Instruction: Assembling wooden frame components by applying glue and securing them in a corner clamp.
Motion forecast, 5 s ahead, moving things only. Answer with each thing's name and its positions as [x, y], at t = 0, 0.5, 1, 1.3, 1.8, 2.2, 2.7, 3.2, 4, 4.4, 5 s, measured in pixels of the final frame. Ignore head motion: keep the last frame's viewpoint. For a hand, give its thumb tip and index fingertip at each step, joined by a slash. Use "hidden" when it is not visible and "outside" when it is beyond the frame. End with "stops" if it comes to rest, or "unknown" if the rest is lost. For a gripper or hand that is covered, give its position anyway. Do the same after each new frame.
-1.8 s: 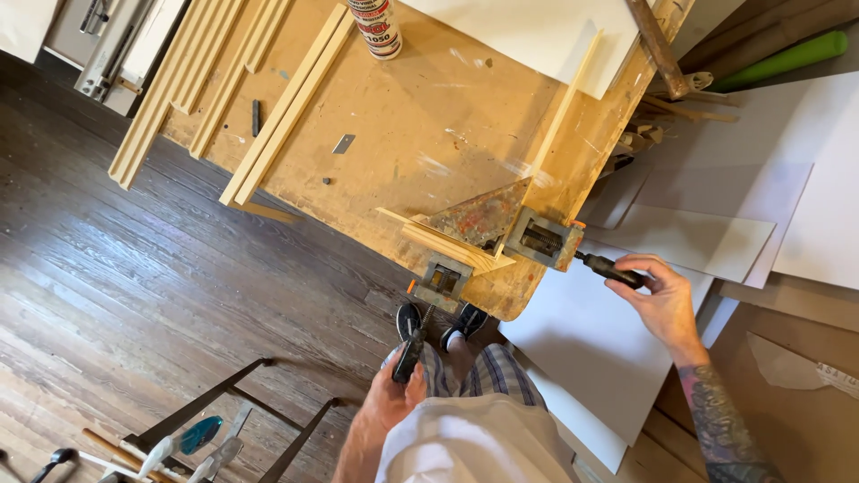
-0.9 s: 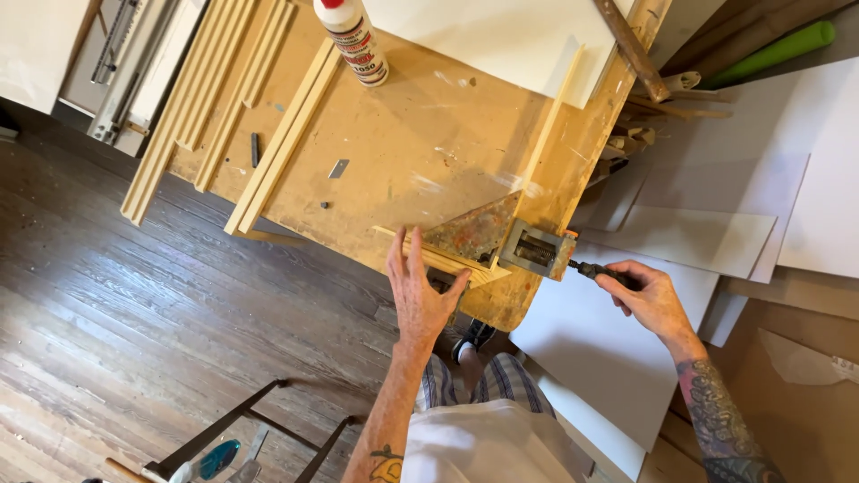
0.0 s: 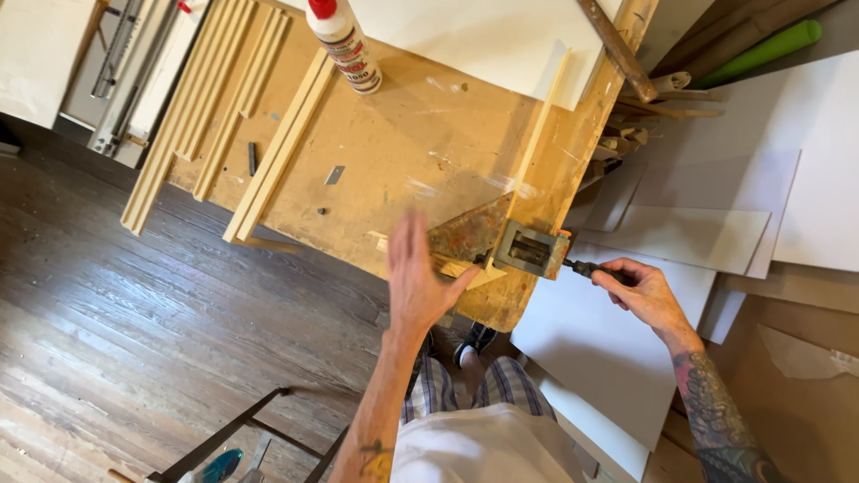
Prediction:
L-shaped wooden frame piece: [530, 150] [530, 150] [525, 155] [531, 146] [485, 227] [476, 317] [466, 356] [415, 447] outside outside outside
triangular speckled stone slab: [468, 229] [458, 192] [426, 186] stops
left hand: [479, 266]/[425, 208] [461, 226]/[447, 177] [449, 253]/[446, 220] [453, 283]/[454, 242] [380, 272]/[375, 220] [405, 402]/[395, 326] [397, 455]/[376, 380] outside outside outside outside
right hand: [597, 271]/[597, 274] [594, 268]/[595, 272] [514, 186]/[510, 185] [518, 179]/[517, 175] [537, 266]/[508, 223] [424, 375]/[431, 314] [419, 427]/[409, 393] outside outside outside outside

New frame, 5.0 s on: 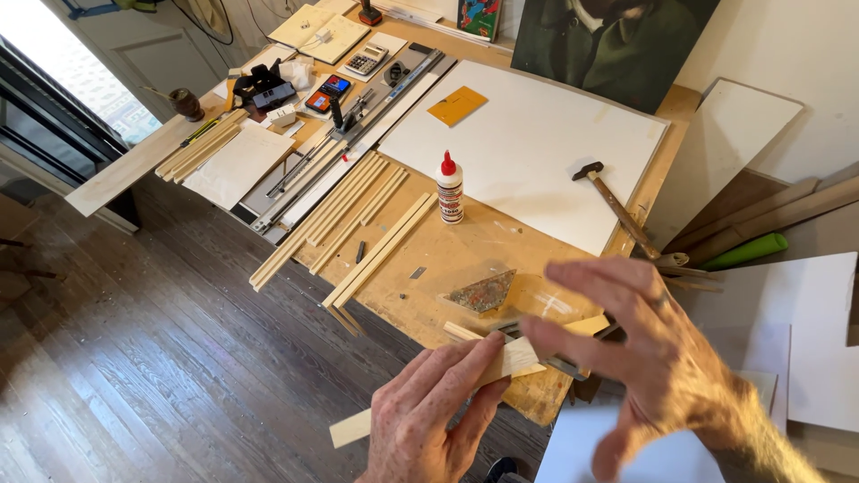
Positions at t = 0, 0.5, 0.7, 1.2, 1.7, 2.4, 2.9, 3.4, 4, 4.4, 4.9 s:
L-shaped wooden frame piece: [523, 353] [519, 345] [523, 328] [500, 332] [490, 332] [438, 329] [330, 300] [290, 263] [171, 203] [299, 234] [361, 253]
left hand: [505, 382]/[497, 335] [492, 378]/[486, 332] [469, 366]/[464, 308] [433, 366]/[440, 310] [447, 371]/[453, 323] [370, 366]/[400, 300] [213, 296]/[251, 290] [177, 273]/[209, 267] [37, 257]/[72, 293] [219, 305]/[227, 300] [296, 331]/[304, 322]
right hand: [602, 478]/[529, 322] [625, 464]/[531, 323] [577, 357]/[577, 317] [651, 428]/[607, 370] [497, 357]/[502, 304] [412, 348]/[411, 296] [283, 306]/[285, 242] [185, 279]/[214, 208] [268, 277]/[259, 289] [302, 258]/[316, 247] [343, 276]/[361, 271]

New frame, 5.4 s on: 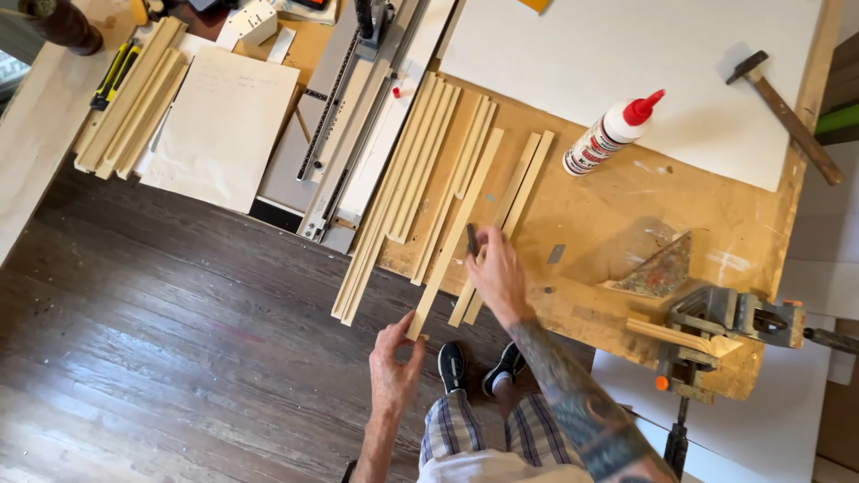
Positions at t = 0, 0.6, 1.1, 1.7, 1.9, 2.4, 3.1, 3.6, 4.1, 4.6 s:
L-shaped wooden frame piece: [456, 231] [471, 229] [490, 209] stops
small dark metal bar: [472, 240] [528, 234] [534, 227] stops
small flat metal blade: [556, 254] [556, 254] [556, 254] [556, 254] [580, 271] [654, 323] [784, 370] [733, 358] [729, 351] [734, 342]
left hand: [422, 340]/[413, 313] [431, 326]/[424, 303] [442, 323]/[438, 292] [562, 270]/[553, 251] [556, 263]/[560, 256] [650, 324]/[654, 312] [710, 371]/[722, 344] [690, 363]/[707, 341] stops
right hand: [470, 252]/[479, 235] [526, 228]/[535, 221] [536, 236]/[543, 229] [661, 437]/[657, 423] [711, 464]/outside [721, 409]/[722, 382] [774, 372]/[781, 371] [735, 359]/[733, 359] [730, 355]/[729, 357] [722, 354]/[721, 355]

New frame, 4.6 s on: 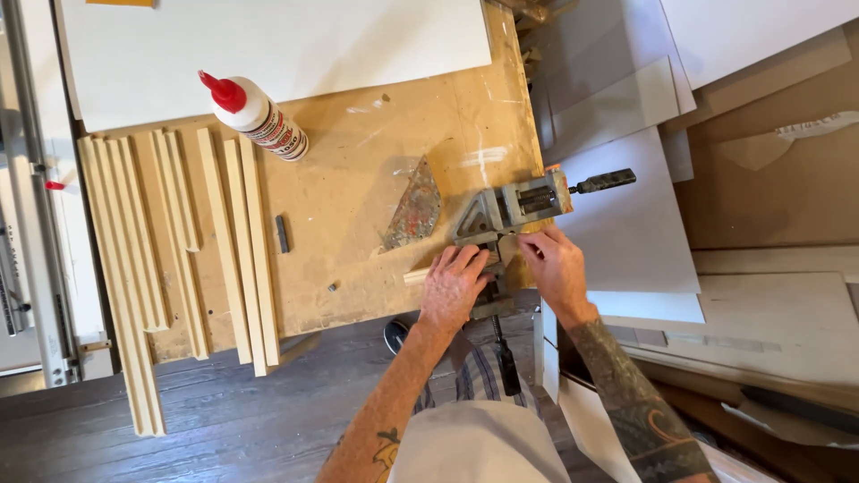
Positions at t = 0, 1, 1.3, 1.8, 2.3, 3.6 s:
small flat metal blade: [517, 237] hidden hidden hidden [522, 239] [329, 442]
left hand: [490, 277]/[487, 256] [491, 279]/[489, 258] [490, 279]/[488, 257] [489, 278]/[488, 256] [488, 278]/[487, 256] [265, 463]/[282, 461]
right hand: [514, 253]/[515, 255] [512, 259]/[512, 258] [514, 258]/[515, 256] [518, 250]/[518, 249] [522, 258]/[520, 257] [348, 438]/[342, 431]

